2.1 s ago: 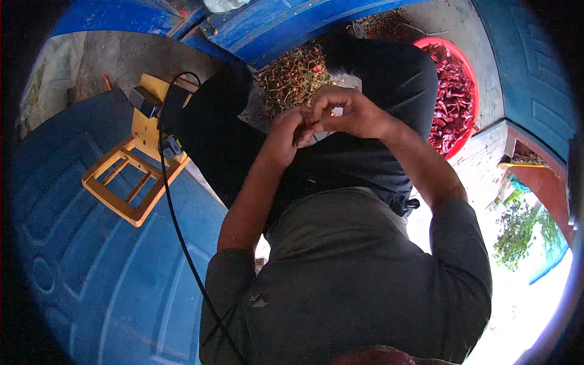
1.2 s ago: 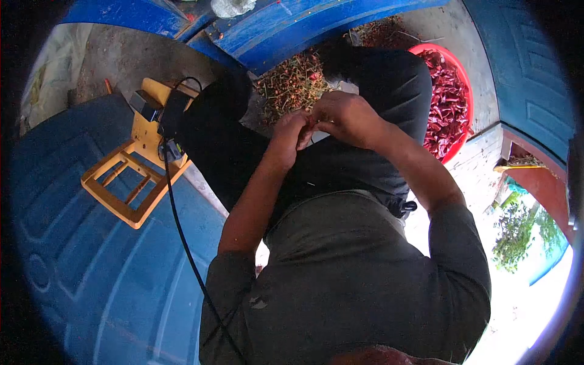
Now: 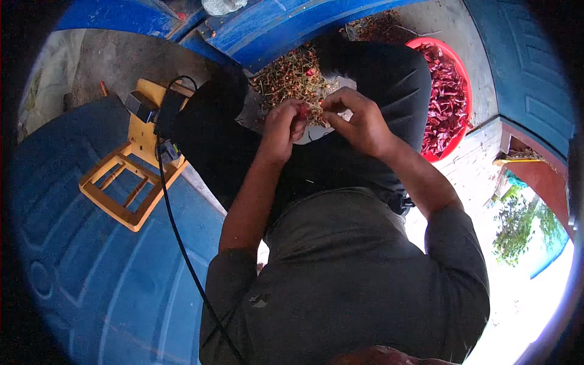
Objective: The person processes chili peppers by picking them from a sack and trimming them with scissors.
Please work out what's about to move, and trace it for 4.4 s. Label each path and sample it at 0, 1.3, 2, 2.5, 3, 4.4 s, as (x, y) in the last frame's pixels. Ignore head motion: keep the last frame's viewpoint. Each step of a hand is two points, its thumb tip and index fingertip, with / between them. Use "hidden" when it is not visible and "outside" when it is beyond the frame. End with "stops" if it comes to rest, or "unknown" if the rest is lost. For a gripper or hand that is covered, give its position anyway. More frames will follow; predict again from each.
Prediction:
right hand: (329, 115)/(330, 106) (309, 122)/(316, 114) (314, 117)/(316, 107) (314, 123)/(313, 126) (315, 117)/(314, 105) (318, 121)/(316, 110)

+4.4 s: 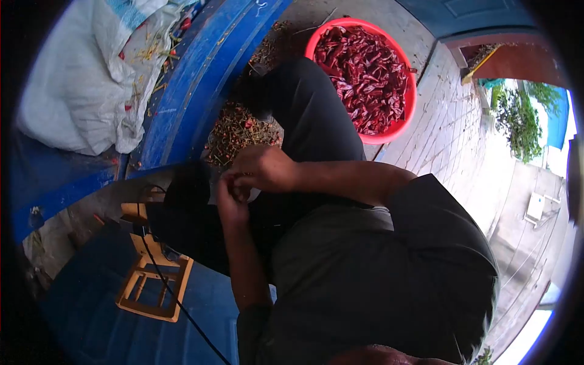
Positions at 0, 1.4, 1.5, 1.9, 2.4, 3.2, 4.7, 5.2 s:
white woven sack: (91, 78) (91, 78) (91, 78) (83, 91) (97, 66) (90, 58) stops
dried red chili pepper: hidden hidden hidden hidden hidden hidden (134, 57) (247, 178)
left hand: (223, 174)/(233, 172) (228, 178)/(236, 183) (225, 180)/(233, 185) (217, 183)/(225, 186) (214, 186)/(221, 192) (220, 185)/(227, 190) (223, 188)/(232, 194) (231, 186)/(239, 190)
right hand: (241, 182)/(235, 175) (231, 47)/(232, 42) (163, 57)/(161, 50) (36, 97)/(41, 93) (105, 91)/(105, 85) (141, 43)/(151, 26) (138, 59)/(145, 50) (255, 161)/(250, 164)

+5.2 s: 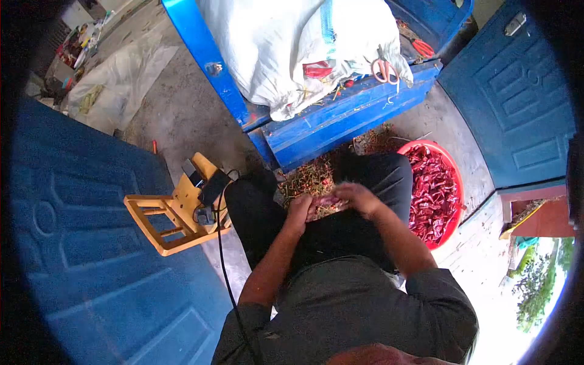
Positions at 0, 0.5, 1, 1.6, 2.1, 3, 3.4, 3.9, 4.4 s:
dried red chili pepper: (326, 200) (313, 222) (309, 212) (312, 203) (316, 194) (323, 187) (328, 179) (325, 185) (314, 184)
left hand: (312, 197)/(315, 204) (313, 199)/(318, 203) (307, 195)/(314, 198) (310, 198)/(314, 202) (312, 191)/(316, 194) (320, 191)/(319, 194) (325, 186)/(330, 186) (324, 189)/(321, 195) (312, 189)/(314, 192)
right hand: (339, 192)/(333, 194) (325, 226)/(319, 218) (313, 212)/(314, 203) (317, 199)/(317, 197) (319, 185)/(318, 185) (329, 174)/(327, 181) (333, 169)/(331, 175) (332, 172)/(336, 178) (349, 158)/(346, 163)

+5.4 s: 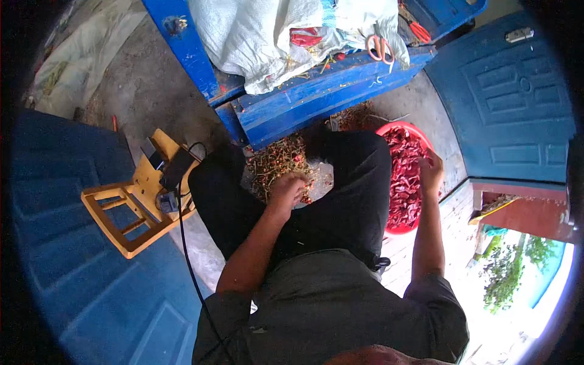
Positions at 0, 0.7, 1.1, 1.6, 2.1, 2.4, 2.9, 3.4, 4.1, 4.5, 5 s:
dried red chili pepper: hidden hidden (309, 52) (333, 77) (358, 107) (413, 162) hidden hidden hidden hidden hidden
right hand: (424, 156)/(430, 147) (295, 43)/(298, 42) (306, 47)/(303, 45) (334, 66)/(328, 72) (371, 85)/(361, 87) (418, 148)/(416, 150) (343, 98)/(347, 87) (301, 42)/(302, 37) (303, 48)/(306, 40) (313, 53)/(314, 46) (315, 51)/(310, 53)

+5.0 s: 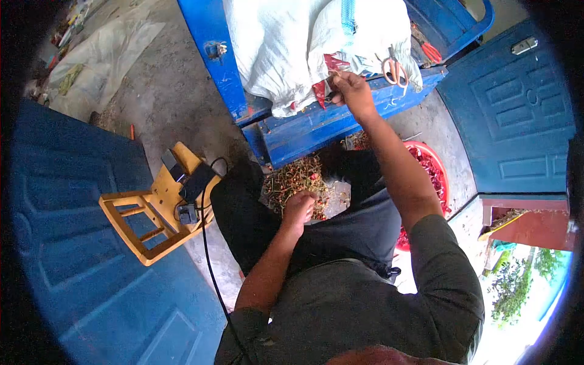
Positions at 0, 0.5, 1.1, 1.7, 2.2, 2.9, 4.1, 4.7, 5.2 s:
dried red chili pepper: (336, 86) (350, 130) (353, 90) (341, 86) (350, 89) (360, 94) hidden (362, 98) (370, 124)
right hand: (337, 77)/(331, 79) (363, 129)/(354, 126) (357, 70)/(351, 74) (338, 60)/(335, 61) (350, 58)/(346, 65) (357, 59)/(357, 75) (336, 62)/(347, 68) (365, 84)/(365, 80) (376, 117)/(371, 120)

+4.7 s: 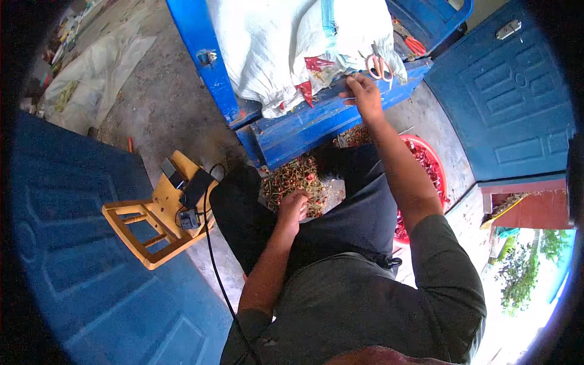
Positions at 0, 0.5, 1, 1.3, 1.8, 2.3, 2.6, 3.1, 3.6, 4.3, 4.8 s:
dried red chili pepper: (347, 94) (358, 118) (347, 147) hidden hidden hidden hidden hidden hidden hidden hidden
dried red chili pepper: (306, 92) (306, 92) (306, 92) (306, 92) (306, 92) (306, 92) (306, 92) (306, 92) (306, 92) (305, 98) (326, 86)
right hand: (349, 80)/(349, 77) (362, 110)/(358, 114) (347, 137)/(341, 137) (331, 167)/(330, 169) (338, 179)/(335, 173) (335, 183)/(334, 179) (334, 187)/(332, 181) (384, 140)/(357, 154) (433, 156)/(425, 158) (296, 91)/(305, 83) (319, 89)/(321, 82)

